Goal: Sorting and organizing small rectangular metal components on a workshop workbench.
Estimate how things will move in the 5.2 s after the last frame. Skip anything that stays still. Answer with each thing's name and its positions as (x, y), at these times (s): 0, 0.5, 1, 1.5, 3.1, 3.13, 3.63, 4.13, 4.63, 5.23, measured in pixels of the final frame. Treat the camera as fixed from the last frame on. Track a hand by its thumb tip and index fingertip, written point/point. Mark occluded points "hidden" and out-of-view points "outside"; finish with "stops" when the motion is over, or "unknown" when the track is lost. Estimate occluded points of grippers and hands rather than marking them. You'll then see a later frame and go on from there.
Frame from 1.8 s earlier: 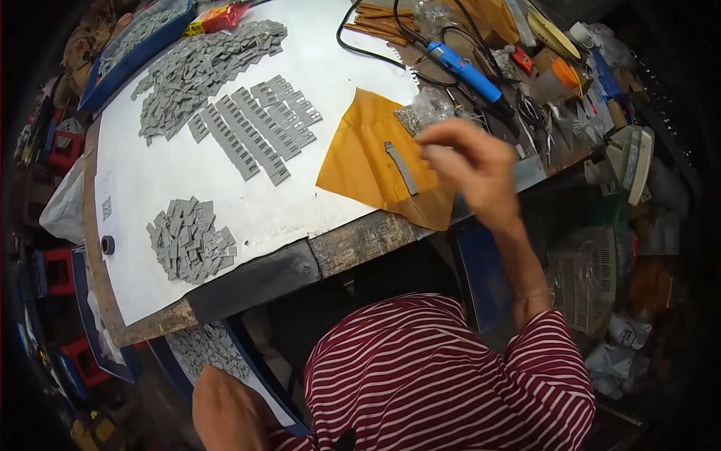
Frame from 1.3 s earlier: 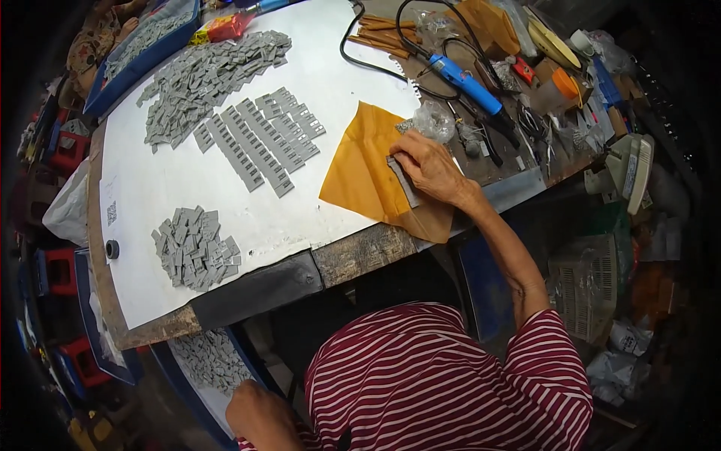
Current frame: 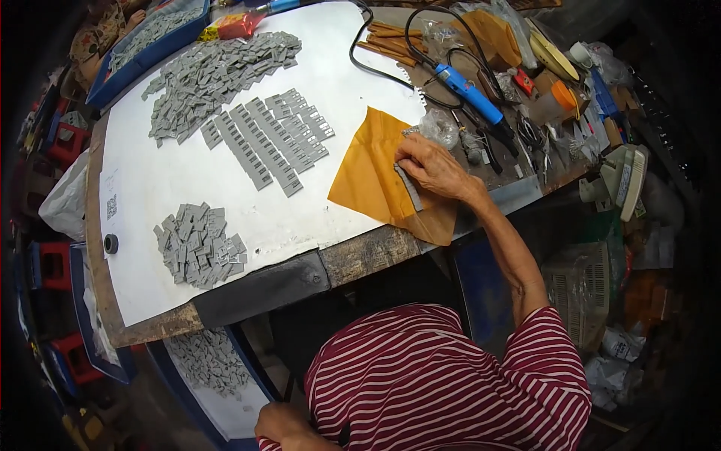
small gray rectangular plate: hidden hidden hidden hidden (250, 226) (255, 227) (289, 229) (304, 222) (325, 222) (317, 226)
tiny shiny metal clip: hidden hidden hidden hidden (386, 163) (384, 165) (356, 187) (331, 201) (332, 215) (331, 214)
left hand: outside outside (197, 272)/(190, 257) (219, 232)/(211, 219) (244, 234)/(239, 232) (252, 233)/(246, 231) (291, 234)/(286, 229) (305, 227)/(307, 215) (327, 228)/(329, 213) (305, 217)/(308, 216)
right hand: (404, 161)/(405, 158) (405, 160)/(404, 156) (408, 158)/(406, 155) (410, 160)/(408, 156) (391, 157)/(397, 165) (388, 159)/(393, 166) (361, 181)/(360, 187) (334, 200)/(332, 203) (338, 213)/(335, 212) (338, 213)/(333, 211)

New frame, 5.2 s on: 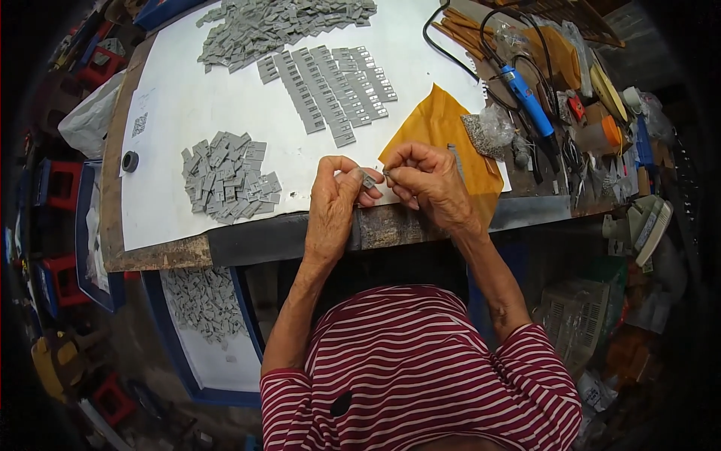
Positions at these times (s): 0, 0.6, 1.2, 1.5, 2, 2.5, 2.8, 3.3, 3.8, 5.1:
small gray rectangular plate: (367, 180) (379, 178) (375, 181) (374, 184) (378, 187) (377, 188) (376, 186) (376, 177) (376, 176) (293, 119)
tiny shiny metal clip: (385, 173) (388, 178) (384, 178) (382, 183) (384, 186) (381, 187) (380, 185) (380, 176) (380, 175) (299, 117)
left hand: (359, 169)/(360, 169) (375, 179)/(374, 178) (366, 187)/(367, 179) (365, 188)/(367, 182) (369, 189)/(372, 185) (370, 189)/(374, 186) (369, 185)/(372, 184) (374, 186)/(371, 172) (369, 184)/(367, 173) (294, 126)/(290, 120)
right hand: (393, 173)/(387, 170) (398, 177)/(393, 174) (394, 179)/(389, 176) (388, 185)/(385, 181) (391, 188)/(388, 179) (388, 187)/(384, 183) (387, 187)/(385, 181) (389, 172)/(387, 171) (388, 166)/(382, 168) (392, 180)/(385, 176)

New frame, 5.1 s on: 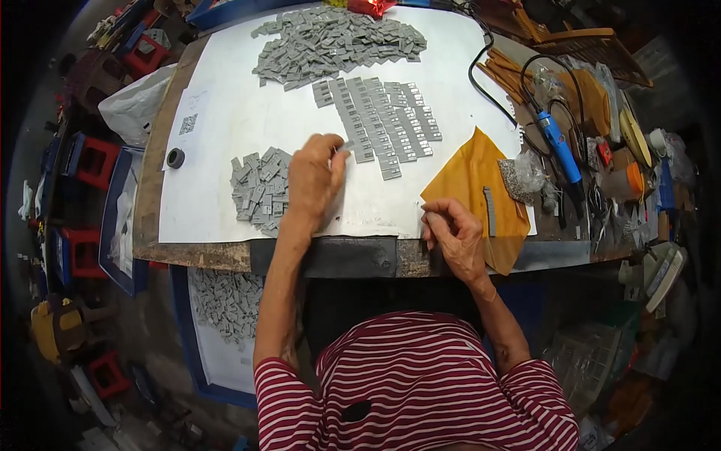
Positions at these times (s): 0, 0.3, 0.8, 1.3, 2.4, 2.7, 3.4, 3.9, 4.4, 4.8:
small gray rectangular plate: (345, 148) (326, 119) (326, 120) (326, 110) stops
small gray rectangular plate: hidden hidden hidden hidden hidden (303, 167) (338, 186) (383, 210) (402, 219) (412, 215)
tiny shiny metal clip: (349, 145) (330, 118) (330, 119) hidden hidden hidden hidden hidden hidden hidden
left hand: (344, 154)/(340, 147) (326, 123)/(320, 120) (324, 125)/(320, 119) (323, 114)/(320, 112) (305, 172)/(308, 160) (307, 170)/(304, 161) (337, 192)/(331, 170) (385, 216)/(381, 201) (404, 221)/(398, 209) (413, 214)/(412, 201)
right hand: (430, 216)/(424, 211) (429, 239)/(422, 235) (430, 254)/(424, 248) (435, 258)/(429, 251) outside outside/(473, 431) (491, 184)/(491, 180) (489, 187)/(490, 184) (491, 185)/(493, 183) (494, 183)/(492, 187)

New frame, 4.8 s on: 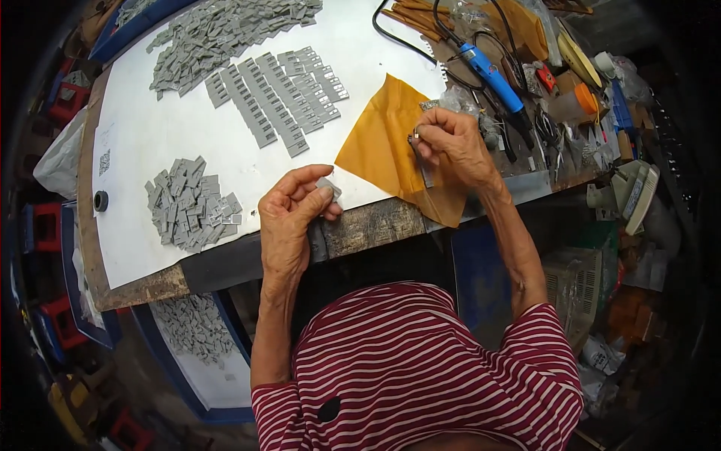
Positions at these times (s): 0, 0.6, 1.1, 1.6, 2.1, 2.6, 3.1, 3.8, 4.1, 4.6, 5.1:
small gray rectangular plate: (328, 188) (321, 185) (319, 186) (330, 189) (331, 191) (334, 196) (333, 196) (331, 198) (329, 194) (312, 179) (242, 130)
tiny shiny metal clip: (415, 135) (351, 174) (329, 185) (334, 185) (342, 191) (340, 193) (337, 195) (335, 199) (334, 194) (318, 178) (247, 125)
left hand: (328, 187)/(325, 173) (311, 182)/(313, 177) (305, 184)/(310, 178) (322, 191)/(326, 183) (322, 195)/(324, 183) (328, 198)/(330, 188) (325, 196)/(330, 189) (324, 195)/(328, 190) (324, 196)/(327, 187) (307, 190)/(301, 176) (242, 138)/(235, 132)
right hand: (419, 130)/(419, 134) (359, 170)/(354, 166) (337, 183)/(331, 179) (344, 183)/(338, 178) (348, 192)/(344, 181) (346, 193)/(345, 186) (343, 195)/(340, 189) (339, 197)/(338, 192) (338, 191)/(337, 189) (328, 167)/(320, 170) (347, 170)/(337, 173)

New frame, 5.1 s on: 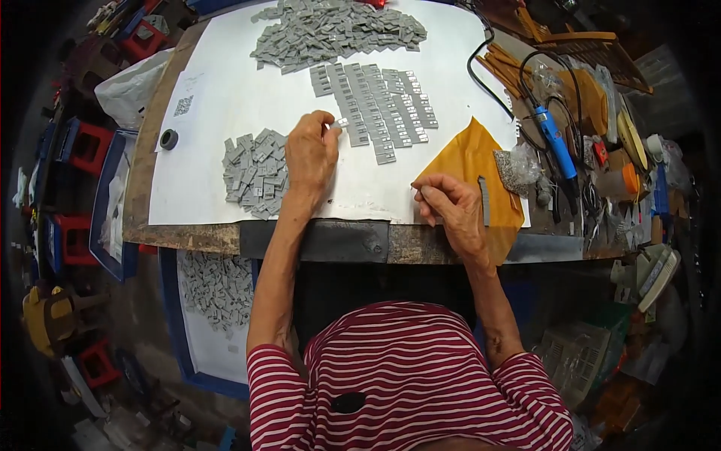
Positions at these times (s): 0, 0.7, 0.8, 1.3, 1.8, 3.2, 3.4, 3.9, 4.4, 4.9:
small gray rectangular plate: (339, 124) (327, 106) (327, 106) (324, 98) stops
small gray rectangular plate: hidden hidden hidden hidden hidden (364, 197) (380, 210) (395, 215) (405, 212) (410, 212)
tiny shiny metal clip: (344, 122) (332, 105) (331, 105) hidden hidden hidden hidden hidden hidden hidden
left hand: (336, 131)/(331, 124) (323, 110)/(317, 104) (322, 109)/(318, 103) (319, 101)/(316, 99) (296, 118)/(298, 114) (359, 196)/(353, 194) (376, 209)/(369, 206) (394, 214)/(396, 200) (403, 211)/(405, 199) (409, 210)/(412, 198)
right hand: (426, 189)/(415, 189) (427, 214)/(417, 210) (428, 216)/(418, 212) (435, 224)/(427, 221) (432, 225)/(426, 222) (494, 176)/(491, 170) stops

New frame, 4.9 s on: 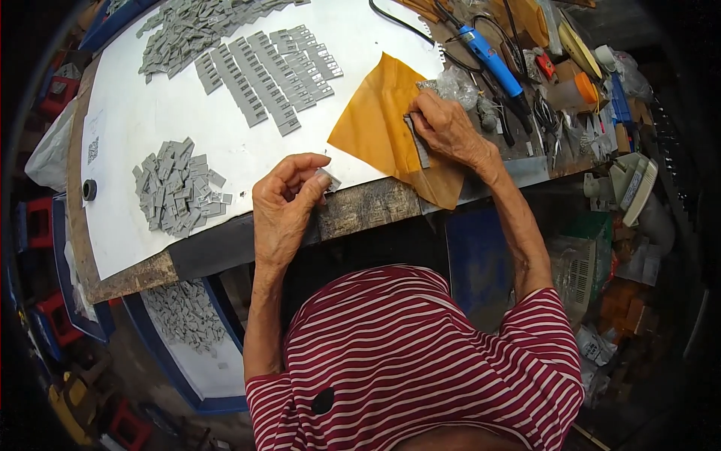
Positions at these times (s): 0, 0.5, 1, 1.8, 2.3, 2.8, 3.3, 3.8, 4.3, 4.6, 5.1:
small gray rectangular plate: (328, 179) (328, 171) (325, 161) (324, 171) (333, 176) (328, 178) (321, 172) (256, 129) (224, 93) (221, 94) (216, 92)
tiny shiny metal clip: (408, 116) (407, 116) (357, 150) (336, 169) (341, 172) (336, 176) (327, 170) (267, 120) (228, 89) (226, 90) hidden
left hand: (325, 178)/(327, 163) (322, 170)/(326, 155) (321, 168)/(321, 151) (322, 174)/(321, 162) (330, 180)/(332, 171) (326, 184)/(327, 166) (321, 182)/(317, 164) (256, 137)/(249, 129) (223, 98)/(215, 98) (220, 98)/(212, 98) (213, 93)/(205, 96)
right hand: (418, 114)/(419, 109) (413, 109)/(414, 115) (364, 147)/(360, 144) (345, 170)/(341, 161) (349, 174)/(346, 166) (343, 176)/(340, 169) (332, 169)/(329, 164) (335, 151)/(322, 151) (375, 169)/(363, 168) (414, 145)/(403, 142) (424, 107)/(419, 102)

